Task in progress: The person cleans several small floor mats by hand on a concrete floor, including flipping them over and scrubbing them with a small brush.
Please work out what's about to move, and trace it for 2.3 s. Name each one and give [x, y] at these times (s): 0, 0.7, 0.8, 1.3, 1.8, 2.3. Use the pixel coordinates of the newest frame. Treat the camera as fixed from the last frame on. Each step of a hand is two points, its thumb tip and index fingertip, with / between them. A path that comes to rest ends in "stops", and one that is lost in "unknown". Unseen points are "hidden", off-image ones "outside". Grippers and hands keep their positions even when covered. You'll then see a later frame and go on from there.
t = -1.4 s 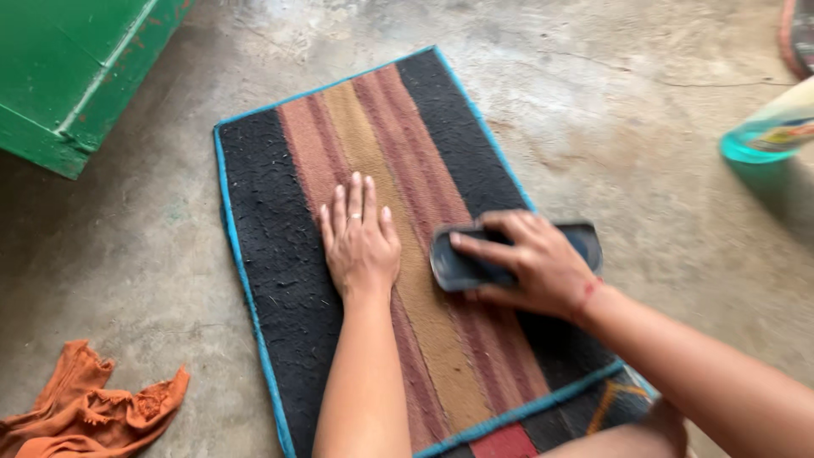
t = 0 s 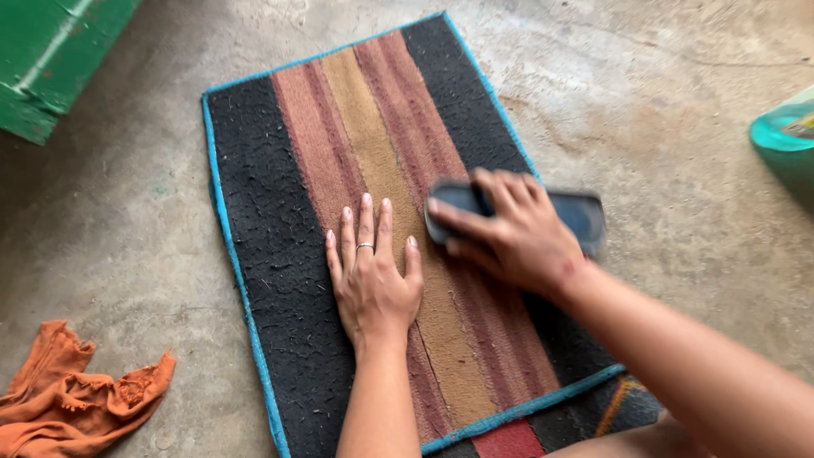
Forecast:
dark rectangular scrub brush: [515, 219] [551, 313] [533, 279] [513, 226] [507, 226] [541, 302]
right hand: [451, 247]/[432, 204] [491, 362]/[455, 318] [478, 325]/[446, 281] [446, 263]/[426, 216] [457, 273]/[428, 231] [479, 346]/[443, 300]

